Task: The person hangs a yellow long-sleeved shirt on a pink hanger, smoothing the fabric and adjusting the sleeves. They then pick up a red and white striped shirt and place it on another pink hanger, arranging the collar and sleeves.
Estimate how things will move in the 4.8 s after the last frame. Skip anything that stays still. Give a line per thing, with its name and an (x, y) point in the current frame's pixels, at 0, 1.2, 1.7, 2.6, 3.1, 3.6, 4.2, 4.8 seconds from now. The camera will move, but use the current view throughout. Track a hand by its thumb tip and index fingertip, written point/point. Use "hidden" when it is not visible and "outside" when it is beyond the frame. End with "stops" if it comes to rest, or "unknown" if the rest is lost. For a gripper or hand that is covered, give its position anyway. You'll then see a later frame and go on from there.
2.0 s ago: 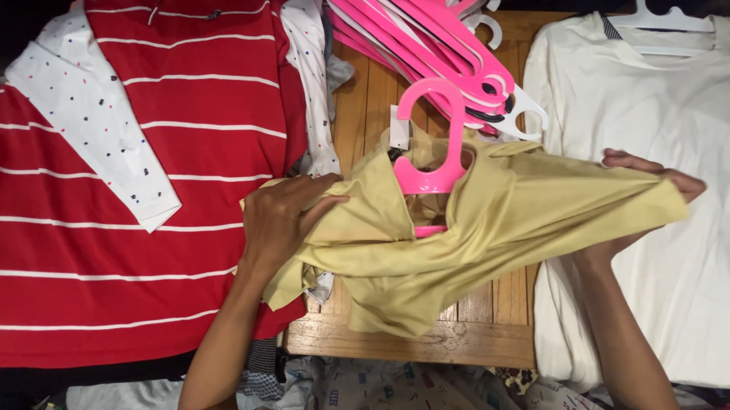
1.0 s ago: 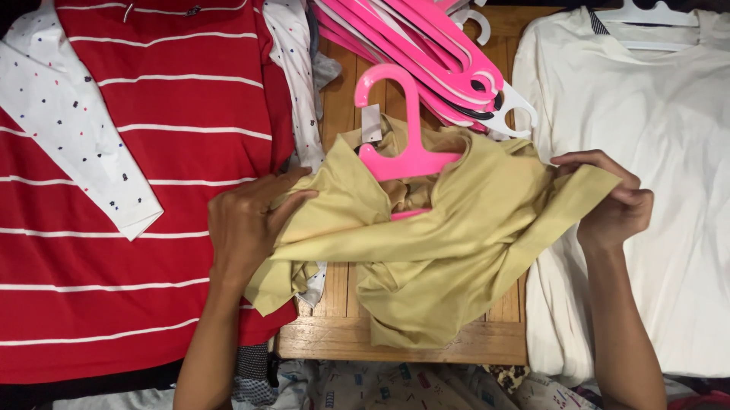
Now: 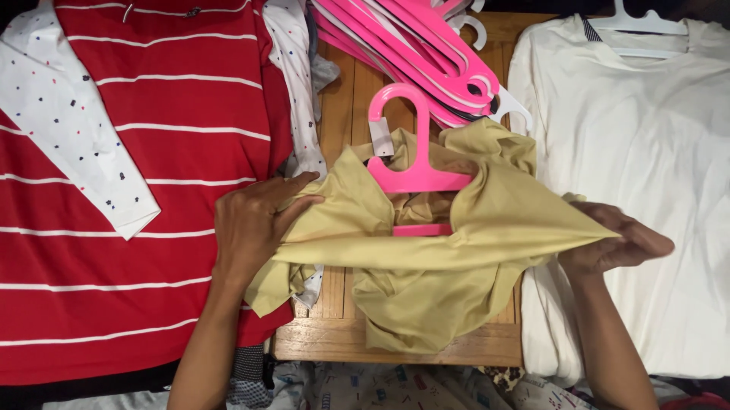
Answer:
yellow long-sleeved shirt: (428, 251) (424, 261) (430, 266) (433, 251) (431, 255) (429, 254) (434, 253) (435, 254)
pink plastic hanger: (419, 178) (405, 180) (402, 168) (421, 159) (459, 201) (429, 166) (422, 176) (440, 179)
left hand: (318, 199)/(311, 174) (305, 202)/(297, 180) (305, 196)/(296, 174) (309, 197)/(299, 193) (340, 214)/(339, 220) (325, 204)/(314, 195) (313, 201)/(298, 195) (312, 205)/(303, 198)
right hand: (619, 240)/(625, 241) (607, 258)/(595, 265) (601, 313)/(592, 322) (459, 241)/(457, 228) (469, 232)/(480, 214) (549, 288)/(555, 277) (640, 177)/(653, 142) (634, 166)/(626, 156)

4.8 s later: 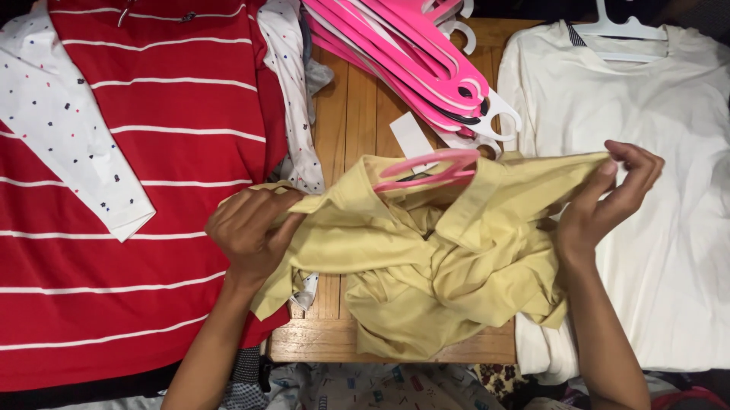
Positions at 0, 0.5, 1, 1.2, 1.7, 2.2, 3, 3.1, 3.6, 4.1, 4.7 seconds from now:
yellow long-sleeved shirt: (428, 251) (423, 250) (423, 253) (419, 254) (436, 240) (385, 197) (403, 213) (404, 215) (379, 218) (384, 234) (682, 361)
pink plastic hanger: (431, 178) (451, 195) (453, 194) (452, 205) (396, 143) (215, 62) (233, 60) (230, 64) (238, 65) (278, 80) outside
left hand: (306, 204)/(298, 198) (315, 209)/(323, 205) (333, 213)/(330, 191) (332, 194)/(344, 201) (264, 203)/(269, 193) (176, 163)/(174, 163) (183, 162)/(176, 163) (180, 163)/(176, 162) (186, 164)/(179, 164) (193, 185)/(189, 185) (468, 353)/(485, 331)
right hand: (617, 162)/(609, 153) (525, 184)/(523, 177) (541, 188)/(529, 176) (542, 195)/(525, 181) (620, 176)/(650, 141) (484, 222)/(468, 222) (540, 248)/(536, 196) (550, 243)/(561, 177) (467, 380)/(444, 283) (459, 337)/(458, 321) outside

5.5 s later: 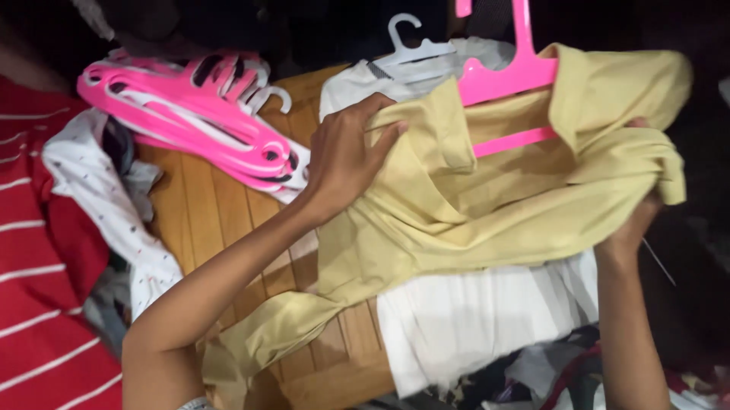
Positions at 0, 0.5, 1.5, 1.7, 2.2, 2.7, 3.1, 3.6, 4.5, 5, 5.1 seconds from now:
yellow long-sleeved shirt: (473, 233) (437, 159) (425, 141) (436, 139) (431, 147) (420, 160) (444, 157) (443, 176) (436, 195) (482, 223) (480, 224)
pink plastic hanger: (513, 77) (442, 35) (420, 41) (423, 59) stops
left hand: (399, 125)/(398, 115) (373, 61)/(374, 58) (370, 67)/(354, 51) (415, 106)/(415, 101) (419, 164)/(451, 188) (404, 168)/(427, 184) (423, 190)/(445, 207) (460, 270)/(457, 266) (465, 293)/(453, 278) (421, 316)/(386, 294) (437, 346)/(423, 301)
right hand: (550, 175)/(556, 166) (540, 134)/(542, 127) (525, 58)/(530, 53) (549, 61)/(549, 59) (448, 230)/(441, 175) (475, 198)/(490, 207) (626, 156)/(621, 150) (549, 234)/(554, 233) (501, 254)/(508, 247) (659, 250)/(668, 240) (633, 260)/(639, 253)

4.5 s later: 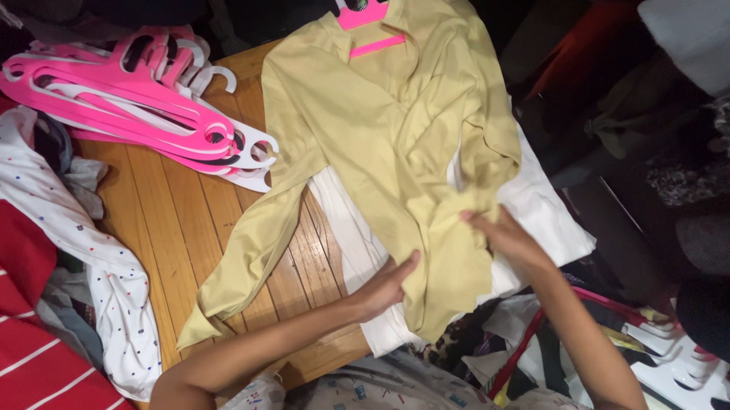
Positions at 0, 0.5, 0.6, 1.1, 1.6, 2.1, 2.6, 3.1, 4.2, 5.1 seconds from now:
yellow long-sleeved shirt: (394, 159) (437, 181) (437, 183) (437, 180) (432, 183) (431, 184) (420, 174) (413, 172) (417, 167) (412, 156)
left hand: (426, 253)/(418, 241) (378, 279)/(352, 263) (395, 305)/(387, 265) (410, 366)/(395, 270) (373, 289)/(372, 274) (357, 201)/(323, 163) (315, 137)/(316, 114) (328, 149)/(295, 115) (377, 83)/(367, 57) (358, 61)/(352, 31)
right hand: (462, 212)/(470, 205) (609, 191)/(617, 180) (587, 203)/(594, 196) (625, 192)/(617, 184) (548, 250)/(563, 252) (513, 158)/(518, 143) (477, 109)/(476, 83) (488, 101)/(500, 62) (401, 58)/(398, 41) (380, 53)/(382, 21)

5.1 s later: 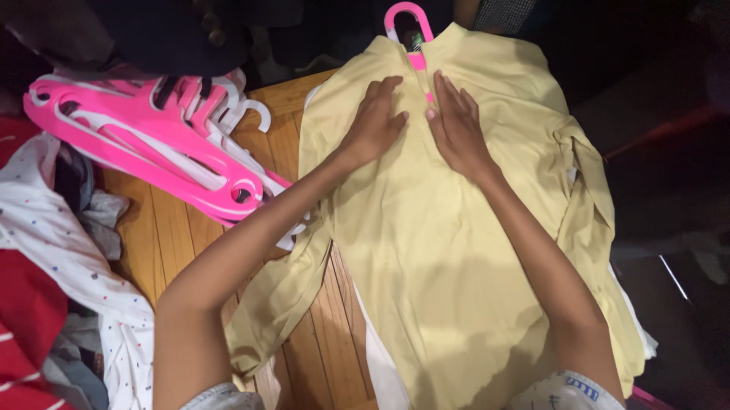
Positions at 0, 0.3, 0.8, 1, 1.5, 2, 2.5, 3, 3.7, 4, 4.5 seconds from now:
yellow long-sleeved shirt: (451, 216) (461, 231) (461, 231) (472, 230) (461, 261) (468, 240) (472, 238) (466, 224) stops
left hand: (404, 112)/(401, 79) (371, 184)/(378, 154) (293, 308)/(276, 291) (271, 343)/(241, 306) outside/(302, 397) outside outside outside (374, 254)/(346, 223) (371, 216)/(345, 186) (385, 184)/(351, 145)
right hand: (431, 110)/(437, 73) (432, 155)/(446, 115) (408, 236)/(418, 192) (404, 262)/(413, 218) (409, 299)/(406, 263) (461, 322)/(452, 299) (455, 346)/(444, 327) (469, 361)/(448, 336) (458, 260)/(457, 235) (466, 195)/(477, 167) (463, 140)/(487, 120)

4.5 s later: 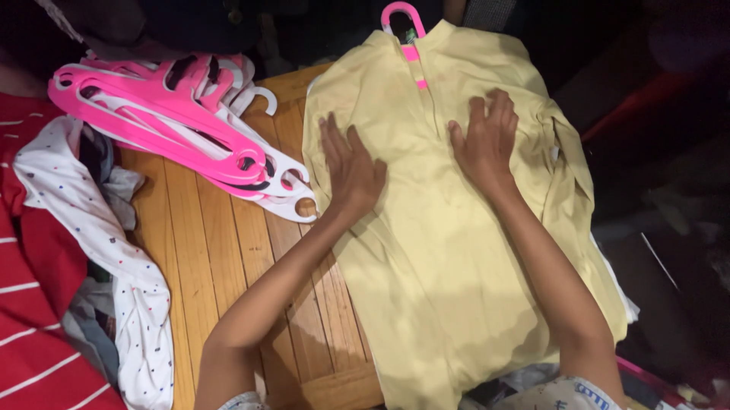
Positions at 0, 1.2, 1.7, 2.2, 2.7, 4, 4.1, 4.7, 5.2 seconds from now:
red striped shirt with white dotted sleeves: (43, 262) (43, 262) (43, 262) (43, 262) (43, 262) (43, 262) (43, 262) (1, 335) (29, 323)
left hand: (380, 164)/(349, 128) (383, 101)/(326, 74) (388, 108)/(332, 80) (406, 172)/(367, 119) (357, 225)/(330, 164) outside outside outside outside
right hand: (451, 126)/(472, 106) (438, 97)/(470, 66) (439, 106)/(468, 76) (441, 142)/(455, 120) (357, 174)/(356, 144) (77, 302)/(61, 262) (101, 304)/(86, 257) outside/(17, 287) outside/(35, 318)

